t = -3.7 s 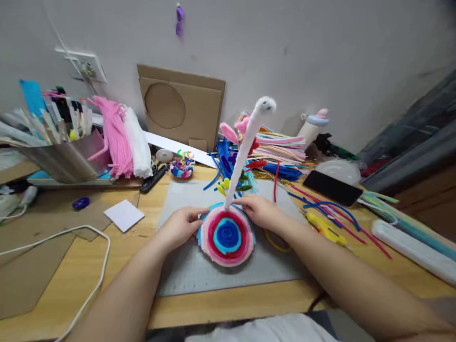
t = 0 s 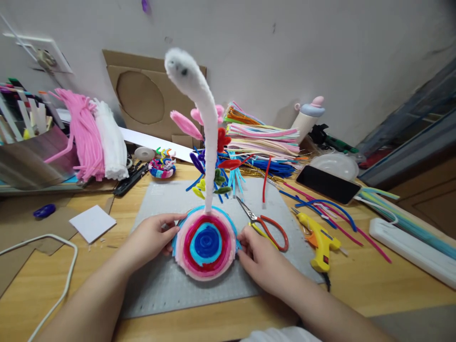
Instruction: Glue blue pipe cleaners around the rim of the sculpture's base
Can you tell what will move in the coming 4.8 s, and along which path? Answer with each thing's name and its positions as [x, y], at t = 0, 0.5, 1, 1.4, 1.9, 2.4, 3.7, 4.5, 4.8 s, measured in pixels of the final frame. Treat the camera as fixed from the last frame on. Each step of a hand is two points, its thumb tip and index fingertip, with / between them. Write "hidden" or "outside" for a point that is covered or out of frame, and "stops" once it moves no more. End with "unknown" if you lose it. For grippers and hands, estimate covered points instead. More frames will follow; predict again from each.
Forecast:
right hand: [241, 250]/[239, 248] [244, 246]/[235, 230] [243, 246]/[230, 226] [243, 246]/[230, 228] [238, 250]/[230, 230] [237, 249]/[232, 235] [235, 251]/[231, 235] [244, 236]/[237, 229] [248, 229]/[239, 226]

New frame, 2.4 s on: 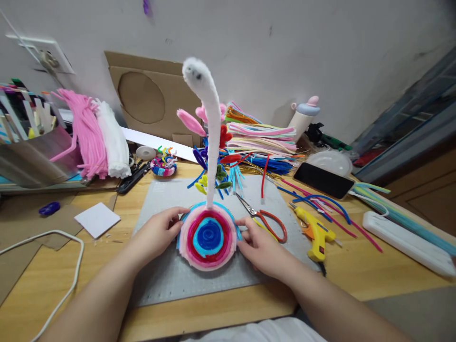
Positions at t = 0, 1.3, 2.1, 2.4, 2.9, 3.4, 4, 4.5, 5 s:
right hand: [238, 242]/[233, 228] [236, 243]/[231, 229] [244, 229]/[237, 223] [248, 222]/[239, 220] [244, 234]/[233, 216] [243, 238]/[232, 217] stops

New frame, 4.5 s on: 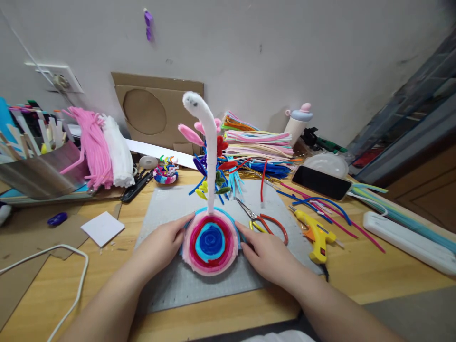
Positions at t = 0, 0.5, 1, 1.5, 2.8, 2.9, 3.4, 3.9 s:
left hand: [188, 228]/[198, 214] [189, 229]/[198, 214] [188, 229]/[198, 214] [188, 229]/[198, 214] [190, 229]/[197, 215] [189, 228]/[197, 215] [186, 241]/[191, 220] [185, 240]/[193, 221]
right hand: [244, 243]/[233, 223] [244, 244]/[233, 222] [244, 244]/[233, 222] [244, 244]/[233, 222] [244, 244]/[233, 222] [244, 245]/[233, 223] [244, 244]/[233, 223] [238, 224]/[231, 204]

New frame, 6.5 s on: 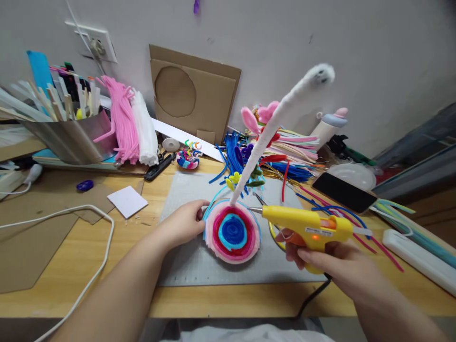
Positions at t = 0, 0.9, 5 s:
pipe cleaner flower sculpture with round base: [235, 199] [234, 200] [206, 201]
yellow hot glue gun: [310, 231] [278, 197] [284, 232]
left hand: [209, 222]/[214, 208] [209, 270]/[196, 224] [218, 248]/[222, 234]
right hand: [296, 250]/[287, 239] [265, 216]/[263, 202] [284, 237]/[274, 238]

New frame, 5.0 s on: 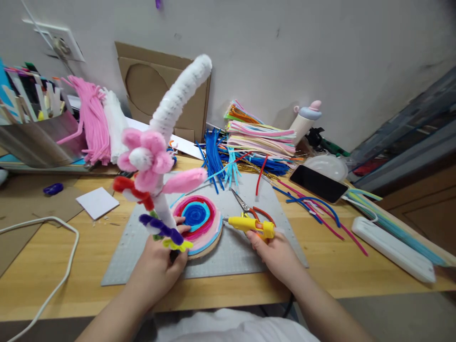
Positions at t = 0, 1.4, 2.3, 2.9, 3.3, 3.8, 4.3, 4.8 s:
pipe cleaner flower sculpture with round base: [175, 199] [179, 202] [182, 200] [184, 200] [187, 202] [189, 203] stops
yellow hot glue gun: [251, 226] [251, 238] [246, 256] [246, 255] [241, 259] [230, 264] [219, 267] [210, 269]
left hand: [185, 245]/[190, 231] [182, 245]/[192, 229] [170, 242]/[188, 227] [170, 242]/[187, 227] [163, 236]/[178, 221] [160, 235]/[175, 224] [153, 239]/[169, 227] [153, 240]/[169, 231]
right hand: [248, 231]/[242, 232] [247, 244]/[241, 238] [242, 264]/[243, 267] [242, 264]/[246, 270] [237, 268]/[245, 276] [228, 273]/[239, 281] [217, 276]/[227, 284] [209, 275]/[222, 285]

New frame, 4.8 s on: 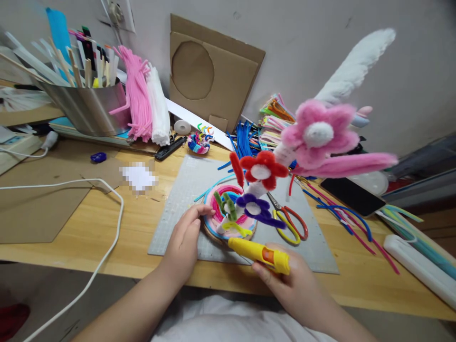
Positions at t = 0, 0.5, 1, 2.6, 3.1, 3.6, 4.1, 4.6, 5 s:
pipe cleaner flower sculpture with round base: [249, 190] [249, 190] [247, 191] [241, 187] [241, 187] [241, 187] [241, 187] [239, 181] [242, 179]
yellow hot glue gun: [261, 255] [253, 252] [243, 263] [317, 214] [320, 217] stops
light blue pipe cleaner: [210, 188] [210, 188] [210, 188] [203, 183] [169, 198] [155, 315] [264, 315] [275, 290] [293, 290]
left hand: [200, 218]/[212, 212] [200, 219]/[212, 214] [200, 219]/[212, 213] [198, 186]/[194, 186] [208, 228]/[199, 227] [257, 275]/[250, 276] [268, 264]/[271, 263] [272, 243]/[276, 241] [275, 257]/[280, 250]
right hand: [253, 260]/[263, 272] [247, 259]/[258, 270] [240, 268]/[246, 273] [314, 218]/[323, 233] [294, 252]/[294, 266] [259, 267]/[255, 271] [266, 221]/[264, 219] [265, 211]/[267, 206] [267, 219]/[269, 226]

